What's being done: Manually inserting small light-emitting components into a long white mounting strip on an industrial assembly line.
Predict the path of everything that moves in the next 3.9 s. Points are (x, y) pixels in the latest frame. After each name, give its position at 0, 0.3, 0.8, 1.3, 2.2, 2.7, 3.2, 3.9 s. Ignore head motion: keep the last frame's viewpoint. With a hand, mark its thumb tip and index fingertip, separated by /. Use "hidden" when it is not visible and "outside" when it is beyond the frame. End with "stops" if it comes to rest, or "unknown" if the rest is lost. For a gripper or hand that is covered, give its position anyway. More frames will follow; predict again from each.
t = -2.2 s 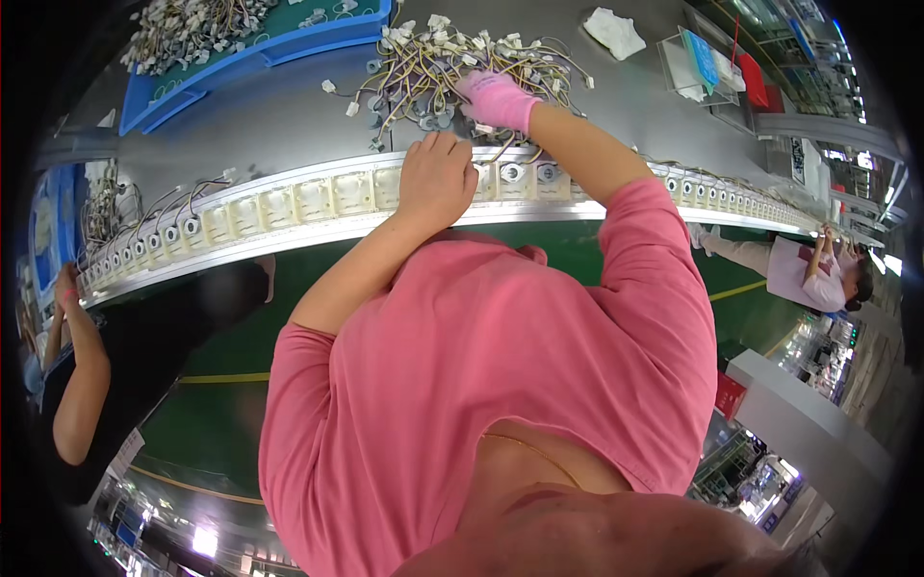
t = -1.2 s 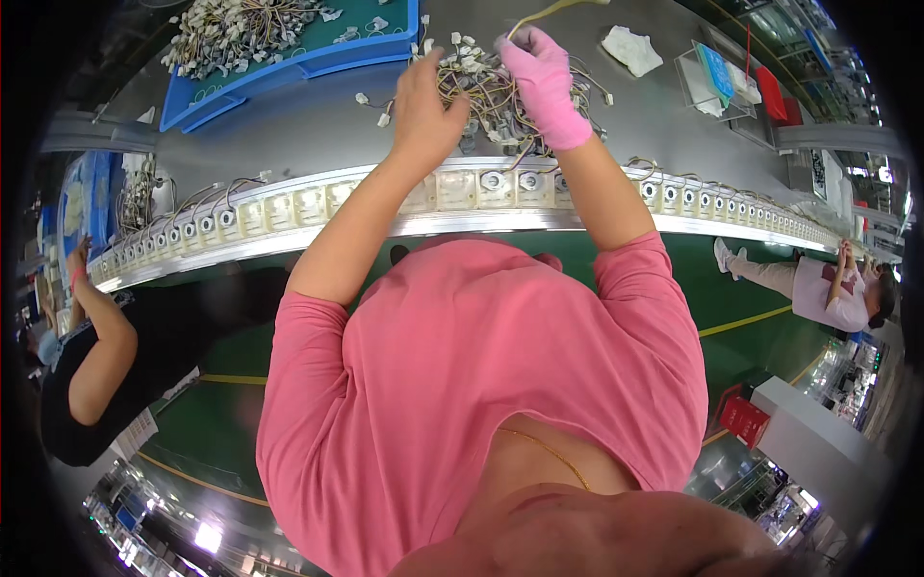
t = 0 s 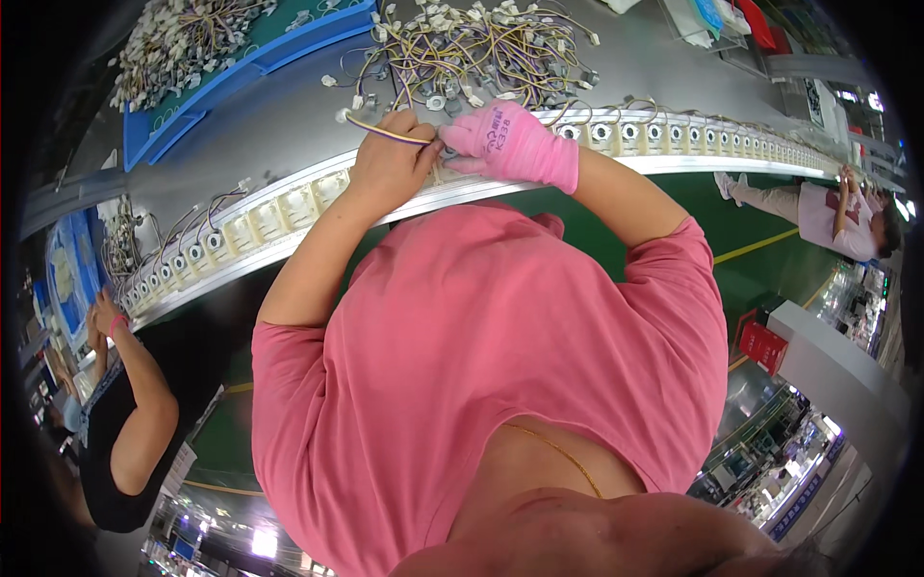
gray light component with wires: (435, 144) (433, 147) (403, 139) (441, 145) (451, 142) (449, 146) stops
gray light component with wires: hidden hidden hidden hidden hidden hidden (454, 8) outside
left hand: (435, 146)/(425, 147) (432, 150)/(430, 142) (430, 159)/(433, 143) (434, 145)/(427, 141) (448, 141)/(448, 133) (449, 146)/(445, 137) (447, 148)/(440, 138) (372, 42)/(358, 5)
right hand: (451, 167)/(459, 140) (453, 171)/(452, 144) (439, 192)/(419, 170) (455, 156)/(451, 146) (475, 142)/(472, 131) (448, 109)/(442, 88) (450, 19)/(451, 17) outside

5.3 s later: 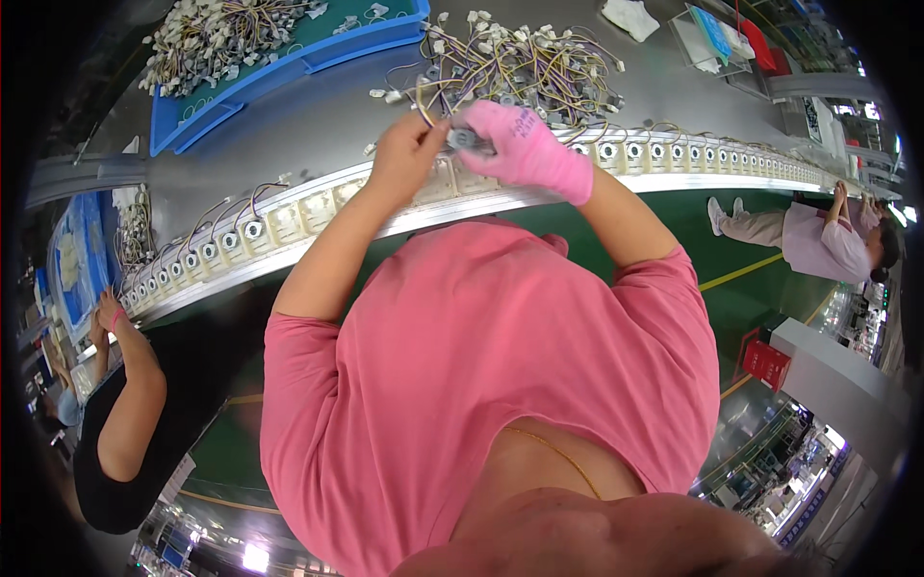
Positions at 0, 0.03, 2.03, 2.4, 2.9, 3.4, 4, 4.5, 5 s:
gray light component with wires: (461, 138) (463, 144) (475, 157) (477, 157) (474, 160) stops
gray light component with wires: hidden hidden hidden hidden hidden (523, 13) (476, 16) (443, 74) (439, 114)
left hand: (443, 122)/(441, 133) (448, 130)/(443, 138) (469, 159)/(464, 153) (469, 156)/(465, 149) (468, 161)/(467, 148) (452, 147)/(456, 131) (466, 58)/(470, 81) (414, 39)/(444, 39) (423, 102)/(419, 117)
right hand: (463, 149)/(454, 122) (468, 155)/(458, 128) (485, 159)/(484, 144) (490, 160)/(491, 147) (481, 132)/(475, 114) outside outside (446, 89)/(442, 73) (436, 130)/(435, 101)

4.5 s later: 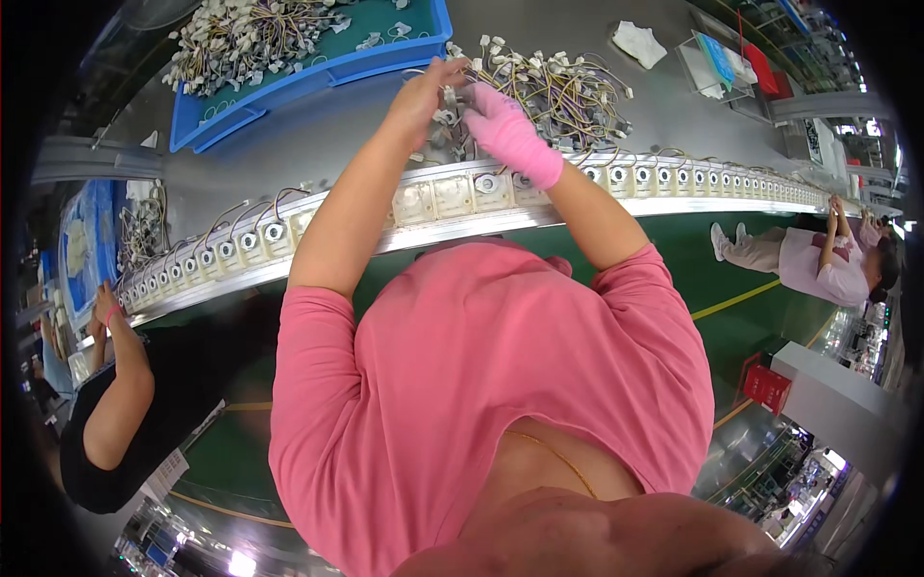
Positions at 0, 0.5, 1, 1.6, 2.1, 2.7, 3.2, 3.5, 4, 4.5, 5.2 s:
gray light component with wires: (462, 95) (457, 134) (444, 185) (437, 179) (431, 169) (454, 176) (471, 175) (506, 175) (679, 173) (715, 176) (717, 177)
left hand: (436, 60)/(464, 61) (442, 121)/(438, 135) (447, 187)/(443, 177) (453, 186)/(450, 171) (455, 184)/(453, 170) (453, 181)/(450, 173) (471, 181)/(469, 174) (491, 175)/(489, 168) (646, 165)/(645, 159) (684, 166)/(682, 162) (686, 169)/(686, 165)
right hand: (464, 110)/(461, 94) (454, 149)/(455, 120) (463, 202)/(458, 181) (466, 194)/(458, 179) (465, 181)/(449, 165) (494, 178)/(476, 166) (507, 172)/(497, 158) (527, 176)/(518, 162) (661, 177)/(658, 167) (696, 177)/(693, 167) (694, 176)/(694, 167)

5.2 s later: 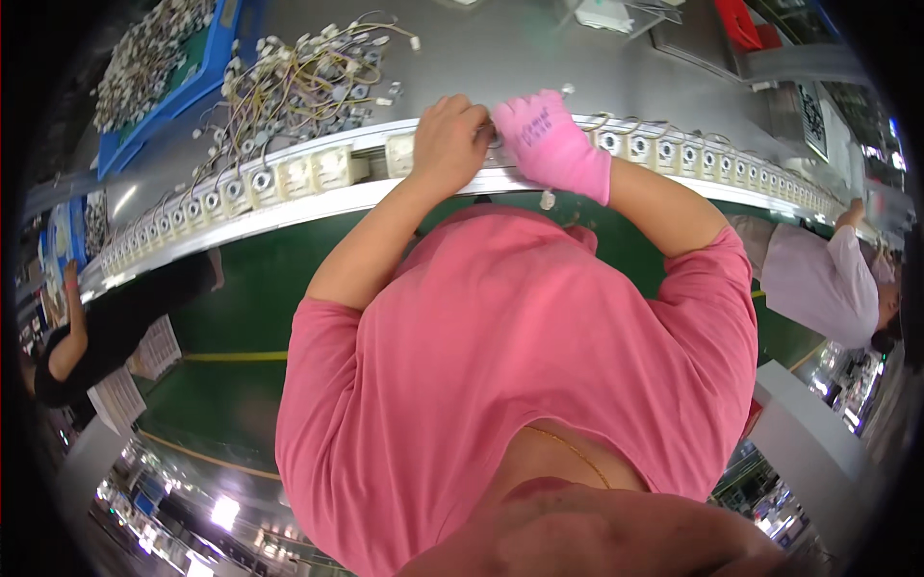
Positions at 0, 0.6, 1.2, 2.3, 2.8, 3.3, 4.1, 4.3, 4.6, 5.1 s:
gray light component with wires: hidden hidden hidden (328, 58) (438, 89) (442, 128) (450, 133) (453, 137) (445, 134) (436, 136)
left hand: (484, 132)/(483, 125) (490, 135)/(492, 124) (497, 139)/(498, 126) (366, 43)/(377, 83) (448, 80)/(437, 102) (442, 140)/(441, 133) (436, 140)/(436, 127) (438, 137)/(434, 128) (439, 134)/(435, 128) (451, 136)/(447, 131)
right hand: (504, 141)/(506, 126) (517, 133)/(519, 121) (524, 125)/(521, 116) (396, 65)/(345, 29) (460, 115)/(462, 93) (461, 160)/(469, 137) (445, 134)/(443, 115) (458, 140)/(450, 126) (468, 147)/(460, 131) (473, 133)/(483, 119)

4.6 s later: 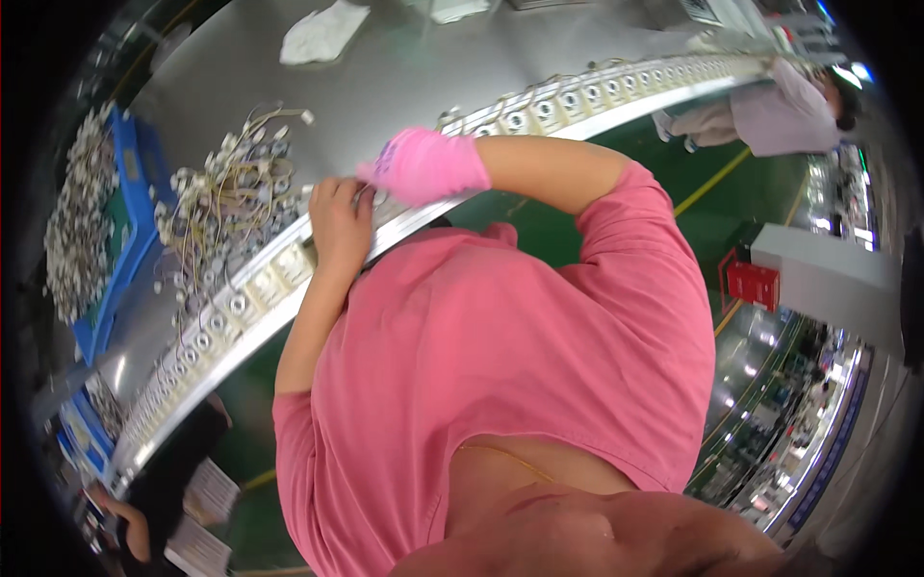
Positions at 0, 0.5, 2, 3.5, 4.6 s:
gray light component with wires: (371, 193) (365, 198) (360, 198) (347, 217) (347, 217)
gray light component with wires: hidden hidden hidden (190, 210) (312, 191)
left hand: (367, 190)/(361, 186) (378, 186)/(372, 184) (383, 179)/(374, 169) (221, 182)/(205, 173) (313, 172)/(313, 200)
right hand: (398, 188)/(384, 178) (396, 174)/(398, 158) (405, 170)/(397, 160) (198, 179)/(213, 180) (327, 192)/(327, 167)

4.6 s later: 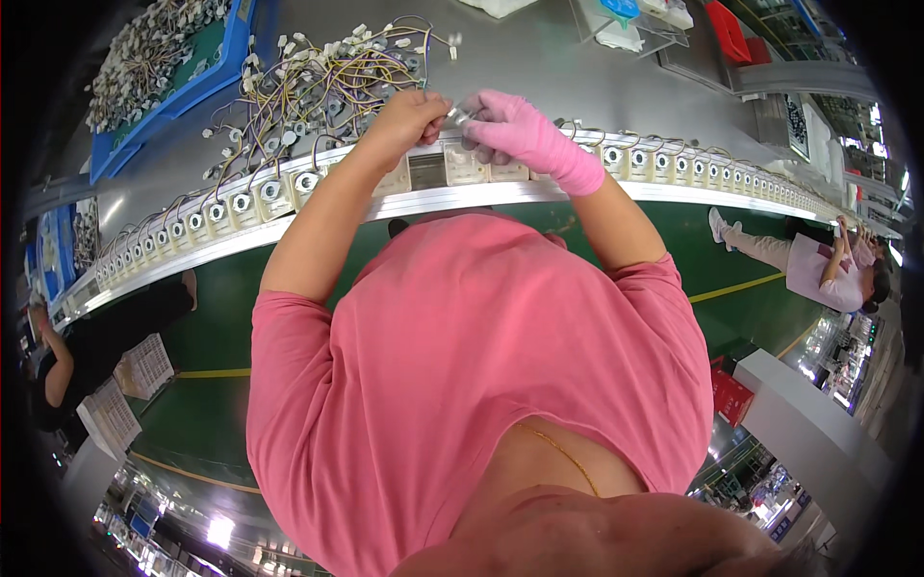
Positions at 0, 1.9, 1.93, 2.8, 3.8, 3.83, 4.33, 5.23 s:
gray light component with wires: (461, 114) (456, 153) (459, 153) (462, 148) (454, 158) (454, 158) (454, 158) hidden
gray light component with wires: hidden hidden hidden hidden (410, 88) (409, 89) (381, 43) (391, 156)
left hand: (451, 101)/(435, 125) (460, 153)/(458, 142) (460, 153)/(458, 142) (463, 147)/(460, 139) (401, 128)/(398, 110) (390, 125)/(388, 110) (399, 58)/(405, 49) (390, 160)/(386, 153)
right hand: (464, 124)/(467, 104) (482, 154)/(474, 133) (482, 155)/(475, 135) (487, 148)/(480, 134) (407, 93)/(413, 79) (408, 94)/(415, 83) (368, 34)/(364, 31) (409, 176)/(403, 148)

